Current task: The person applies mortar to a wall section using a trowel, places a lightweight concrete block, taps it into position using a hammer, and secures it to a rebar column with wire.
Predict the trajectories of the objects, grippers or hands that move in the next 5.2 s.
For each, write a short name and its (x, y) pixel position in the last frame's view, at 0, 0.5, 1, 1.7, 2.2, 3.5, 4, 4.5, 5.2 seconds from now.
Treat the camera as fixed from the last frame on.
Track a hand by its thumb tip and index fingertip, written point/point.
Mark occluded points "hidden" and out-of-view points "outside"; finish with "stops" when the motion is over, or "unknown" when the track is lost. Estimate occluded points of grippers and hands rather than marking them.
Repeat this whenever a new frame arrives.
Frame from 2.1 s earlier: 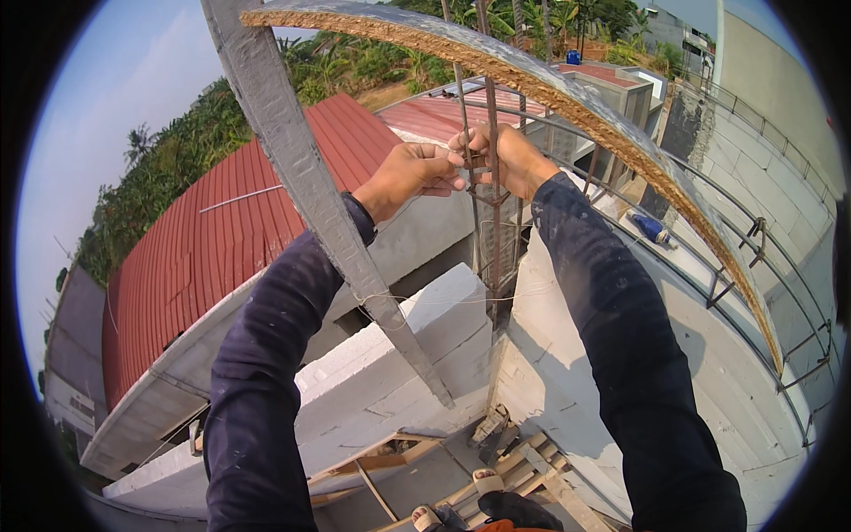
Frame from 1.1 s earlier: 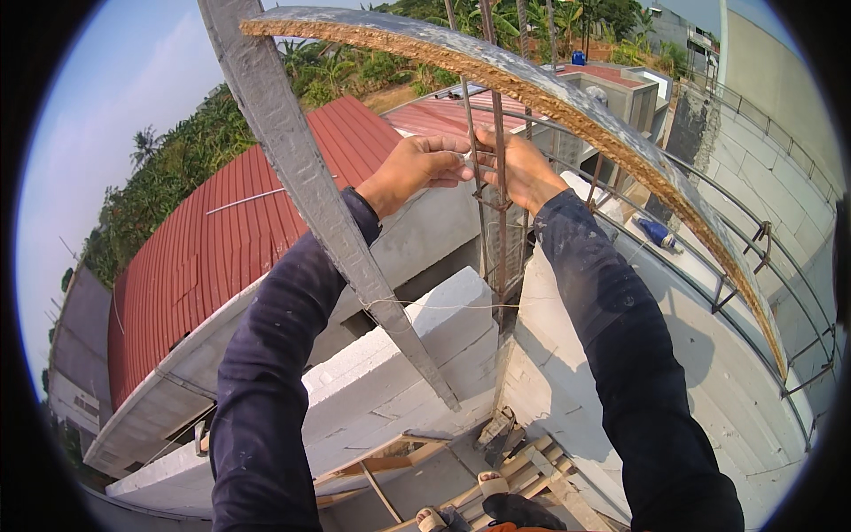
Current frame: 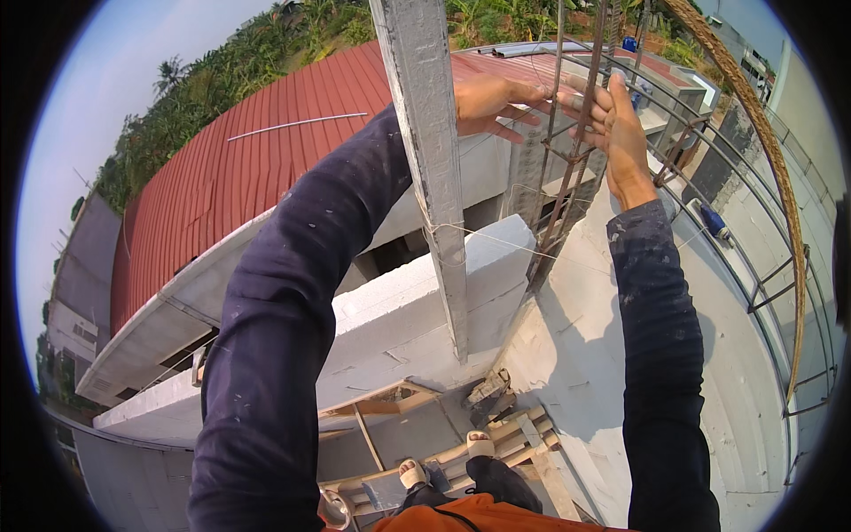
thin white string line: (485, 237) (485, 237) (485, 237) (465, 225) (465, 223) hidden hidden hidden hidden
left hand: (543, 87)/(549, 98) (542, 92)/(550, 102) (466, 101)/(465, 90) (425, 222)/(435, 221) (430, 189)/(443, 182) outside outside outside outside/(154, 531)
right hand: (617, 75)/(570, 84) (600, 65)/(558, 90) (618, 87)/(592, 93) (483, 256)/(491, 246) (520, 225)/(515, 219) (307, 437)/(306, 426) (310, 467)/(320, 463) (220, 477)/(225, 472) (119, 453)/(119, 445)

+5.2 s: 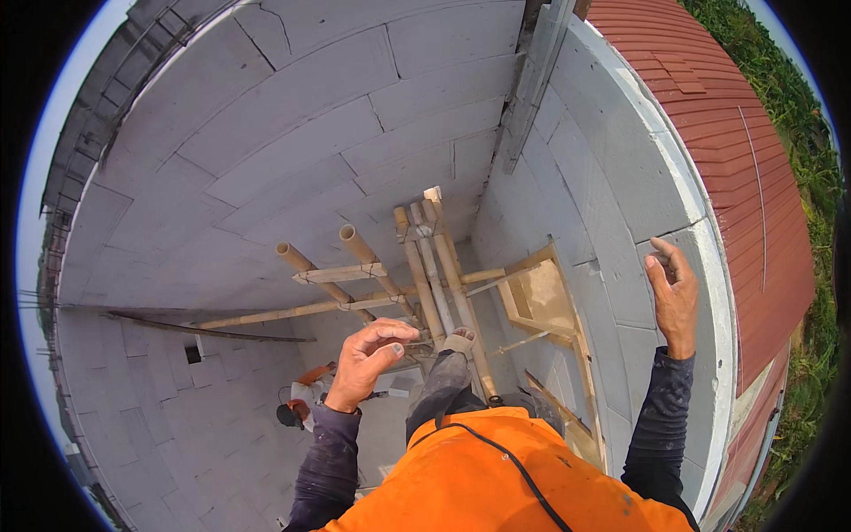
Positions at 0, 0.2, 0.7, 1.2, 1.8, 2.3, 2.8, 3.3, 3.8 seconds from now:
thin white string line: hidden hidden hidden hidden outside outside outside outside (612, 14)
left hand: (400, 352)/(411, 340) (456, 346)/(475, 340) (483, 60)/(480, 53) outside outside outside outside outside outside
right hand: (648, 260)/(653, 244) (616, 263)/(619, 252) (593, 180)/(593, 176) outside outside outside outside outside outside

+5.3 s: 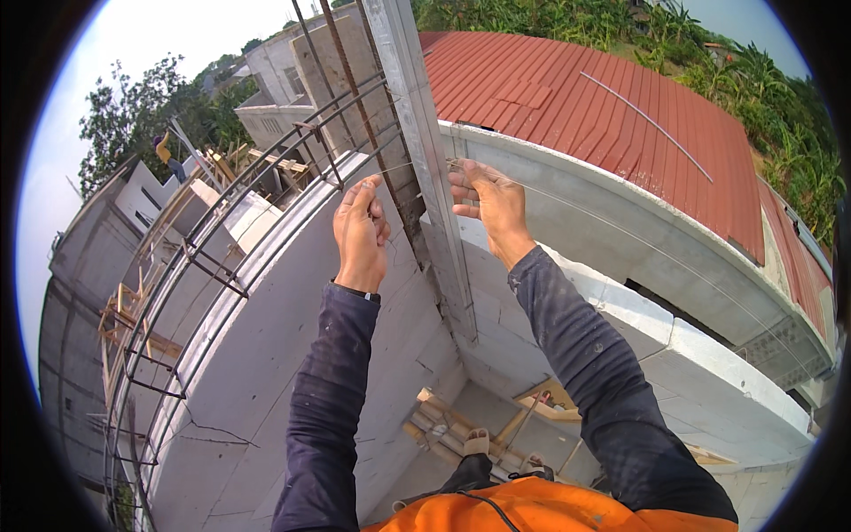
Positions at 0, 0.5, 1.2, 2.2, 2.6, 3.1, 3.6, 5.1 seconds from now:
thin white string line: (415, 165) (416, 229) (479, 236) (472, 98) (423, 108) (413, 103) (412, 100) (446, 129)
left hand: (368, 185)/(377, 180) (399, 202)/(410, 198) (443, 199)/(453, 197) (365, 239)/(373, 234) (338, 297)/(340, 288) (346, 330)/(348, 324) (365, 362)/(366, 356) (382, 381)/(384, 376)
right hand: (468, 161)/(460, 167) (427, 243)/(418, 242) (516, 269)/(510, 261) (517, 83)/(526, 85) (455, 92)/(464, 85) (440, 85)/(449, 84) (424, 92)/(437, 94) (451, 122)/(463, 130)

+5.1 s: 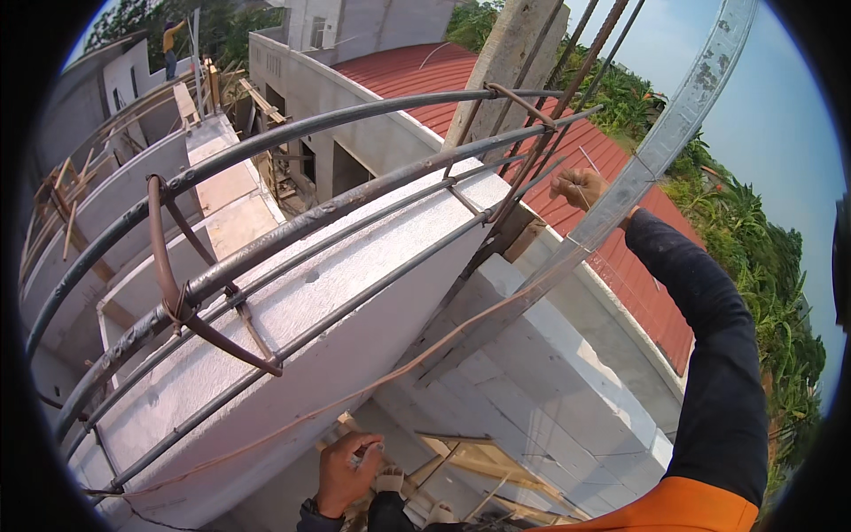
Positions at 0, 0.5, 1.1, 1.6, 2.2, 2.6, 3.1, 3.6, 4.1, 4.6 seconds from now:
thin white string line: (574, 197) (572, 166) (576, 150) (568, 171) (560, 173) (577, 192) (567, 178) (591, 175) (713, 425) (713, 425)
left hand: (377, 447)/(378, 441) (364, 467)/(364, 460) (356, 471)/(354, 464) (363, 479)/(359, 470) (360, 487)/(355, 479) (360, 489)/(355, 481) (351, 488)/(347, 478) (347, 505)/(342, 495) outside/(512, 531) unknown
right hand: (554, 179)/(556, 192) (568, 151)/(567, 146) (545, 138)/(547, 136) (536, 135)/(536, 146) (541, 136)/(539, 152) (545, 164)/(543, 176) (578, 169)/(574, 179) (644, 175)/(636, 183) (717, 530)/(704, 509) outside

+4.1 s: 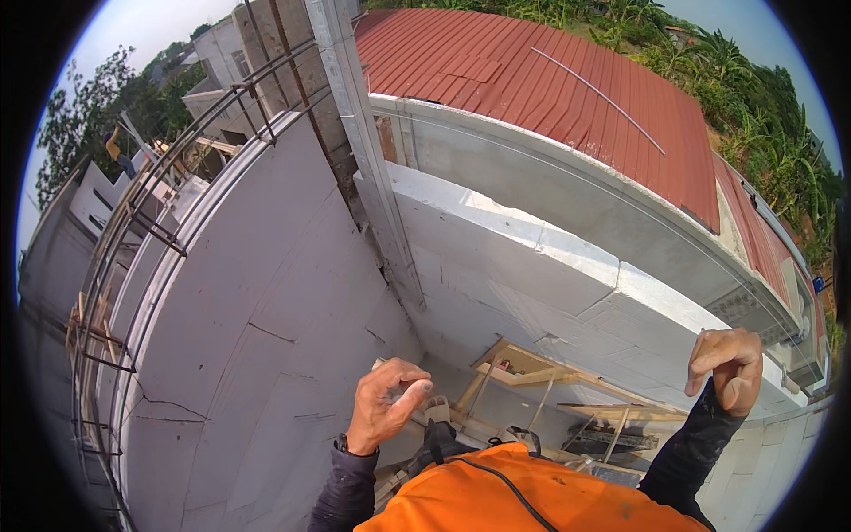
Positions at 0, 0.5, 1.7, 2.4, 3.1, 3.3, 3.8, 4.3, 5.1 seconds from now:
right hand: (722, 384)/(689, 346) (592, 491)/(590, 490) outside/(491, 529) outside outside outside outside (543, 519)/outside outside

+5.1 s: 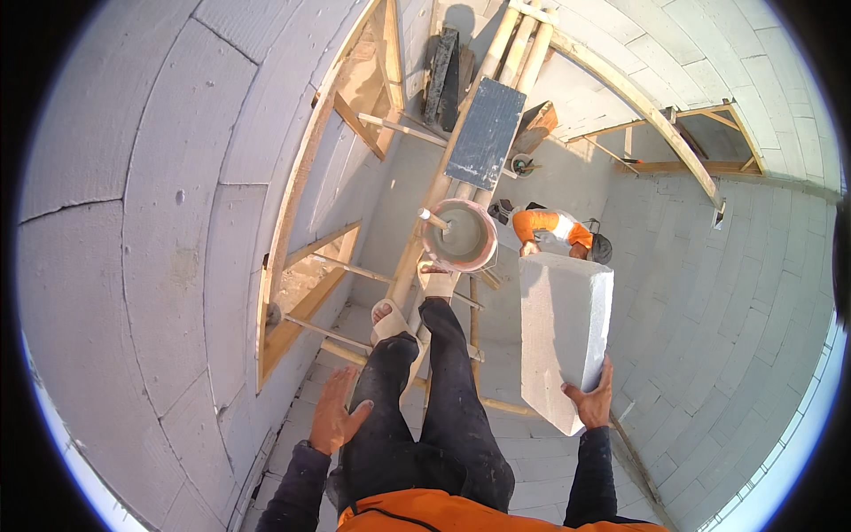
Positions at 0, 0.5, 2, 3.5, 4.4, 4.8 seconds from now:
white lightweight concrete block: (565, 339) (387, 465) (363, 430) (375, 422) stops
left hand: (366, 409)/(348, 370) (421, 515)/(358, 503) (416, 402)/(410, 400) (419, 420)/(400, 417) (408, 424)/(393, 418) (404, 422)/(390, 417)
right hand: (564, 387)/(604, 355) (470, 464)/(417, 431) (371, 419)/(347, 418) (374, 235)/(369, 220) (522, 237)/(523, 243) (517, 219)/(517, 227)

